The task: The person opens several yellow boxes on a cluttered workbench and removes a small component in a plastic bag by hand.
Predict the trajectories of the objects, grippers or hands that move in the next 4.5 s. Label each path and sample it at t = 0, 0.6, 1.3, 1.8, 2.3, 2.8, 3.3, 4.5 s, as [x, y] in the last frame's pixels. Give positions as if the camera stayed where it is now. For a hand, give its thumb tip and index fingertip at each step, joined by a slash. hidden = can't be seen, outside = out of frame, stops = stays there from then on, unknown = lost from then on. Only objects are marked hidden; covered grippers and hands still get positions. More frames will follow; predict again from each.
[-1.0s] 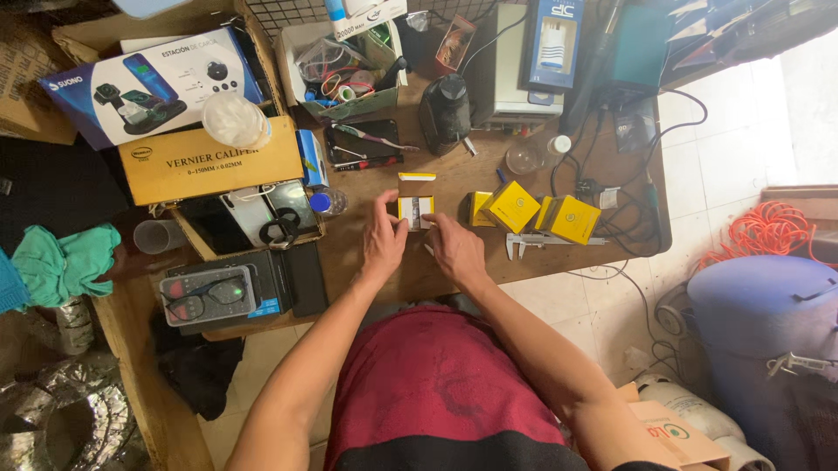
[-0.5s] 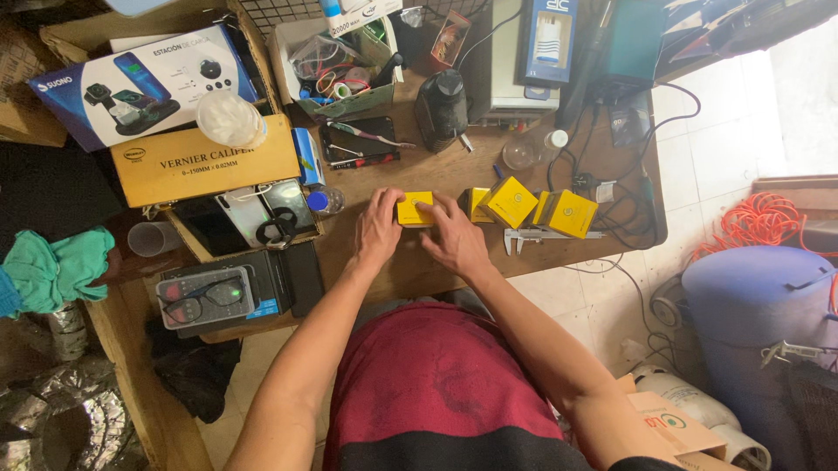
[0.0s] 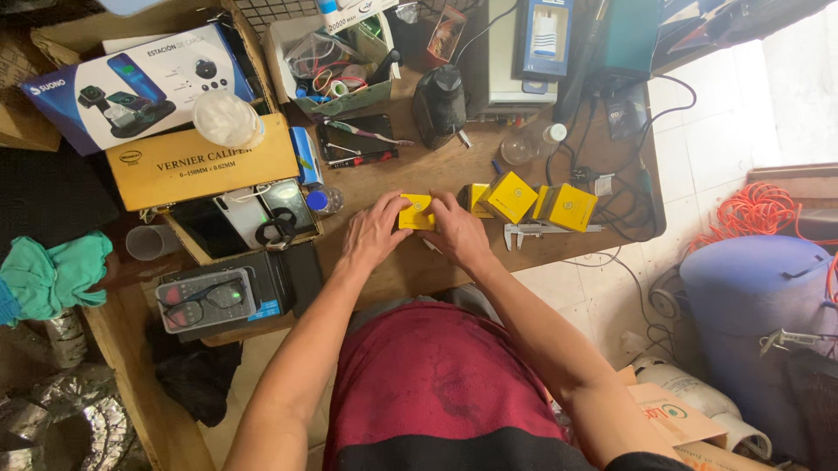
small yellow box: [416, 212] [415, 212] [415, 208] [417, 207] [442, 244] [464, 251] [461, 254] hidden
small yellow box: [511, 198] [511, 198] [511, 200] [528, 198] [512, 198] [491, 220] [430, 229] hidden
small yellow box: [479, 200] [479, 200] [479, 200] [479, 200] [479, 200] [479, 200] [483, 200] [457, 228]
left hand: [408, 232]/[408, 204] [403, 239]/[410, 215] [409, 235]/[396, 190] [432, 230]/[402, 200] [465, 262]/[422, 229] [491, 268]/[451, 199] [467, 272]/[423, 219] [494, 283]/[454, 220]
right hand: [420, 235]/[428, 214] [428, 234]/[433, 226] [505, 223]/[521, 174] [536, 218]/[551, 217] [516, 224]/[521, 173] [510, 252]/[498, 199] [496, 193]/[497, 174] [606, 198]/[609, 141]

